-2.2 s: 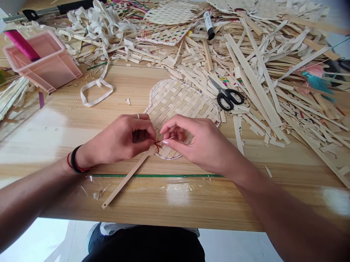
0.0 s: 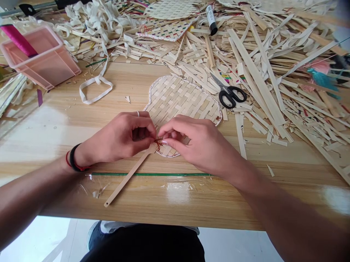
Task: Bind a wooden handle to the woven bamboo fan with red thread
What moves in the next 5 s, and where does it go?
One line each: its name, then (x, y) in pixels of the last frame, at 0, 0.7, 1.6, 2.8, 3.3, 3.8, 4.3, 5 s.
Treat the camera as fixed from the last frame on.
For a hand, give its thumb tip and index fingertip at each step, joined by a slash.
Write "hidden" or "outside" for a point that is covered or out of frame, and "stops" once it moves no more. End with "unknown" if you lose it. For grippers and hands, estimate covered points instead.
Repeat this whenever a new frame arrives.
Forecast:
right hand: (168, 136)/(161, 141) (171, 136)/(163, 139) (166, 134)/(160, 139) (163, 136)/(158, 142) (164, 136)/(161, 139) (164, 134)/(160, 142) (161, 135)/(157, 142) (175, 128)/(169, 136)

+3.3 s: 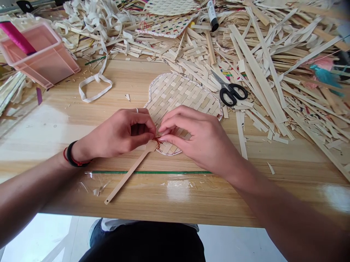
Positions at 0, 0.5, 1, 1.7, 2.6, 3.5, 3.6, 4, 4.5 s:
right hand: (164, 133)/(161, 136) (164, 131)/(160, 140) (161, 132)/(157, 139) (176, 125)/(169, 133) (177, 125)/(171, 132) (174, 129)/(169, 139) (173, 129)/(168, 139) (173, 131)/(167, 140) (177, 130)/(168, 140)

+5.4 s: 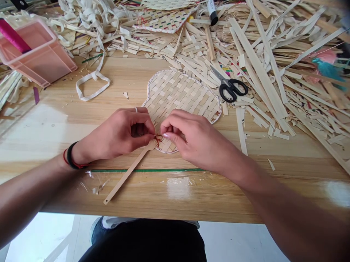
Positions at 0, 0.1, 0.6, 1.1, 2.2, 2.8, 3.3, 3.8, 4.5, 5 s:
right hand: (170, 131)/(164, 138) (170, 131)/(164, 138) (169, 130)/(164, 137) (161, 134)/(163, 138) (160, 135)/(160, 140) (164, 136)/(163, 144) (166, 138)/(166, 144) (164, 135)/(162, 140) (160, 133)/(160, 138) (158, 134)/(157, 137)

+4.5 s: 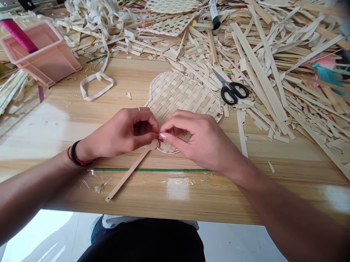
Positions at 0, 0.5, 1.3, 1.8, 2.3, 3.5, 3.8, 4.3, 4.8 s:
right hand: (163, 133)/(162, 138) (160, 134)/(160, 137) (169, 129)/(167, 137) (168, 131)/(163, 139) (169, 127)/(163, 134) (173, 121)/(172, 132) (170, 123)/(173, 131) (167, 124)/(168, 123) (166, 121)/(170, 115)

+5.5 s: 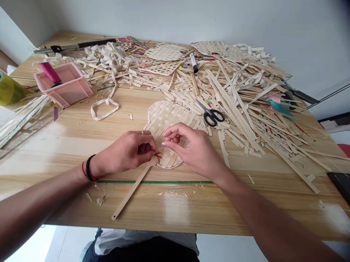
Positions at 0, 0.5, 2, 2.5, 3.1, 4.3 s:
black-handled scissors: (210, 114) (210, 114) (209, 113) (211, 108) (198, 129) (182, 134)
left hand: (153, 152)/(155, 156) (153, 152)/(155, 156) (157, 148)/(155, 152) (155, 145)/(153, 148) (156, 143)/(153, 148) (158, 149)/(159, 155)
right hand: (163, 142)/(164, 139) (161, 144)/(163, 141) (209, 110)/(208, 109) (210, 112)/(218, 107) (191, 143)/(190, 115) (177, 139)/(175, 125)

